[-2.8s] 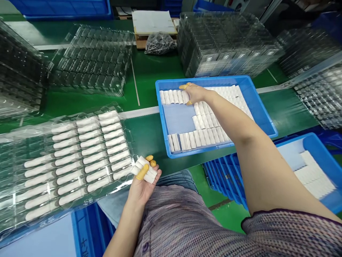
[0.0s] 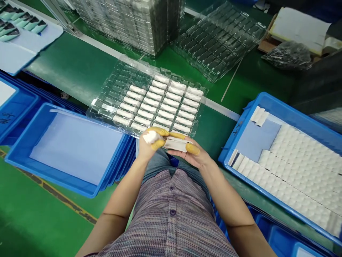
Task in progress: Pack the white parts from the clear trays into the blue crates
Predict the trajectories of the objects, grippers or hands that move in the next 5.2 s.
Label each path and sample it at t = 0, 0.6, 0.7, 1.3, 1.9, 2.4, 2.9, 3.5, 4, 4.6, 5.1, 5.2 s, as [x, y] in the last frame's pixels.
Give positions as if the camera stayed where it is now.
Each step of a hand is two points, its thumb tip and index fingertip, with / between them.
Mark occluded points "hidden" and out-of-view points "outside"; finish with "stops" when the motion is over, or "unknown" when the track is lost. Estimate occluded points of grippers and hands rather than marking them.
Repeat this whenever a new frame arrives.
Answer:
clear plastic tray with white parts: [149, 102] [149, 102] [149, 102] [149, 102] [149, 102] [149, 102] [149, 102] [149, 102] [149, 102] [149, 102] [154, 111] [161, 113]
bunch of white plastic parts: [151, 137] [171, 144] [172, 145] [173, 150] [172, 157] [164, 153] [140, 166] [125, 143] [117, 143] [137, 152] [122, 135] [129, 139]
white curved plastic part: hidden hidden hidden hidden hidden hidden [151, 161] [135, 137] [124, 145] [154, 158] [177, 125] [186, 127]
left hand: [165, 141]/[162, 134] [181, 151]/[177, 140] [180, 150]/[177, 139] [174, 158]/[173, 127] [175, 164]/[180, 155] [172, 166]/[172, 152] [148, 162]/[148, 153] [127, 140]/[131, 131] [116, 141]/[125, 130] [144, 154]/[145, 136] [132, 142]/[131, 132] [139, 146]/[138, 137]
right hand: [185, 147]/[170, 135] [170, 167]/[175, 125] [172, 166]/[178, 124] [168, 142]/[170, 140] [159, 144]/[162, 142] [158, 141]/[161, 151] [152, 174]/[159, 158] [146, 145]/[145, 141] [134, 147]/[140, 146] [162, 165]/[163, 155] [177, 131]/[182, 127] [186, 135]/[191, 131]

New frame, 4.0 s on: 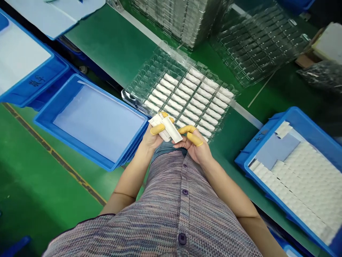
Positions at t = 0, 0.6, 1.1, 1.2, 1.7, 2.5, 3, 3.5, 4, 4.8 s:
clear plastic tray with white parts: [181, 96] [181, 96] [184, 104] [190, 108] [205, 111] stops
bunch of white plastic parts: [160, 127] [181, 139] [155, 121] [161, 126] [179, 109] [186, 90] [187, 100] [188, 103] [190, 102] [187, 98]
white curved plastic part: [172, 130] [194, 144] [206, 122] [214, 125] [204, 91] [197, 88] stops
white curved plastic part: hidden hidden hidden hidden hidden [198, 88] [200, 95] [202, 102] [197, 102] [195, 104]
left hand: [166, 125]/[165, 117] [191, 141]/[187, 125] [164, 129]/[162, 119] [170, 134]/[167, 125] [186, 105]/[183, 103] [196, 84]/[190, 83] [192, 90]/[189, 93] [197, 97]/[190, 96] [200, 96]/[192, 91] [201, 94]/[194, 89]
right hand: [185, 134]/[180, 133] [204, 154]/[198, 146] [206, 128]/[210, 125] [214, 132]/[217, 130] [208, 100]/[208, 94] [197, 94]/[195, 94] [205, 97]/[201, 98] [202, 106]/[205, 105] [208, 109]/[204, 106] [203, 106]/[194, 107]

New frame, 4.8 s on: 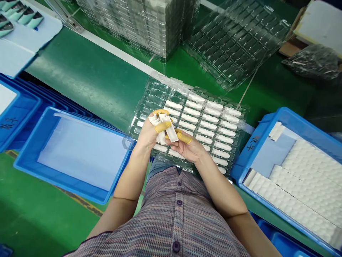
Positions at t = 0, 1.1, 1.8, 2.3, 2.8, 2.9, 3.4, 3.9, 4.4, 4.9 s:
bunch of white plastic parts: [159, 127] [153, 131] [154, 131] [152, 124] [155, 125] [152, 127] [154, 139] [151, 137] [143, 129] [145, 127]
white curved plastic part: [170, 130] [175, 98] stops
white curved plastic part: hidden [164, 122] [166, 131] [179, 89] [177, 92] stops
white curved plastic part: hidden hidden hidden hidden hidden [163, 125] [169, 136] [165, 145] [167, 93] [158, 83]
left hand: [172, 123]/[166, 114] [165, 124]/[158, 119] [166, 126]/[164, 117] [154, 118]/[152, 111] [159, 119]/[152, 112] [160, 121]/[154, 113] [165, 130]/[160, 122] [168, 132]/[162, 126] [145, 120]/[143, 115] [145, 118]/[143, 113]
right hand: [177, 134]/[172, 132] [170, 129]/[170, 129] [172, 136]/[169, 134] [186, 95]/[183, 91] [171, 112]/[169, 112] [167, 125]/[166, 124] [170, 144]/[174, 141] [172, 147]/[166, 144] [169, 101]/[172, 96] [166, 86]/[160, 86]

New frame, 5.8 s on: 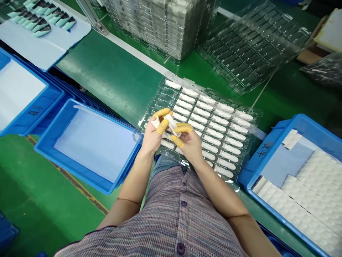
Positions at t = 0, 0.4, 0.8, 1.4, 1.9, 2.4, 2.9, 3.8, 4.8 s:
white curved plastic part: [172, 124] [171, 127] [177, 97] [168, 89] stops
white curved plastic part: hidden [157, 126] [155, 123] [157, 123] [165, 124] [168, 125] [165, 124] [164, 96] [168, 94]
left hand: [168, 119]/[166, 112] [165, 118]/[166, 112] [149, 107]/[158, 110] [153, 111]/[156, 110] [163, 116]/[164, 109] [168, 127]/[169, 113] [158, 118]/[167, 109] [172, 125]/[166, 112] [175, 126]/[170, 106]
right hand: [170, 137]/[175, 132] [180, 130]/[173, 130] [177, 106]/[180, 102] [172, 96]/[167, 95] [169, 134]/[173, 134] [168, 139]/[175, 137] [172, 129]/[172, 128] [168, 98]/[164, 96] [281, 185]/[291, 181]

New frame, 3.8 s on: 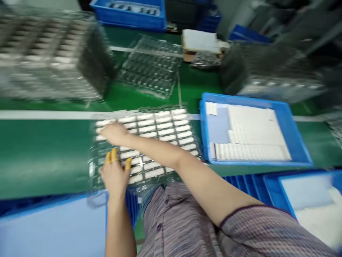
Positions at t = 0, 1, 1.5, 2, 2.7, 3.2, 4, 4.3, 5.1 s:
bunch of white plastic parts: hidden [227, 134] [233, 133] [218, 139] [175, 157] [172, 159] [194, 159] [179, 163] [163, 170]
small stack of white plastic parts: [213, 109] [213, 109] [213, 109] [213, 109] [211, 110] [210, 110] [207, 153] hidden hidden
left hand: [128, 158]/[115, 150] [131, 157]/[114, 143] unknown
right hand: [108, 136]/[104, 137] [228, 140]/[230, 133] [231, 138]/[235, 135] [217, 143]/[214, 137] [214, 120]/[210, 105] [212, 119]/[205, 104] [212, 161]/[192, 140] [185, 169]/[172, 146] [171, 189]/[158, 157]

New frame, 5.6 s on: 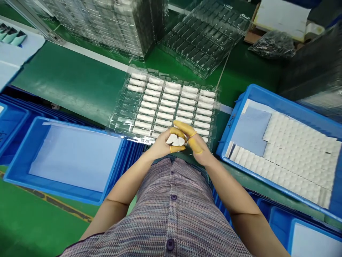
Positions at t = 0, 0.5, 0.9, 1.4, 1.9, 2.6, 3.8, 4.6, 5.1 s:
bunch of white plastic parts: [176, 140] [187, 150] [186, 135] [175, 145] [167, 137] [144, 129] [142, 131] [116, 125] [113, 123]
white curved plastic part: hidden hidden hidden hidden hidden [154, 127] [153, 132] [135, 90] [130, 93]
left hand: [187, 148]/[182, 138] [187, 151]/[191, 157] [182, 157]/[180, 124] [180, 146]/[175, 142] [179, 148]/[174, 141] [154, 129]/[154, 128] [147, 129]/[149, 122] [116, 117]/[117, 115] [113, 117]/[115, 116]
right hand: [189, 137]/[175, 126] [180, 146]/[177, 144] [177, 142]/[178, 131] [165, 150]/[164, 140] [163, 147]/[162, 124] [157, 137]/[162, 130] [162, 134]/[157, 137] [142, 96]/[140, 91] [137, 97]/[134, 97]

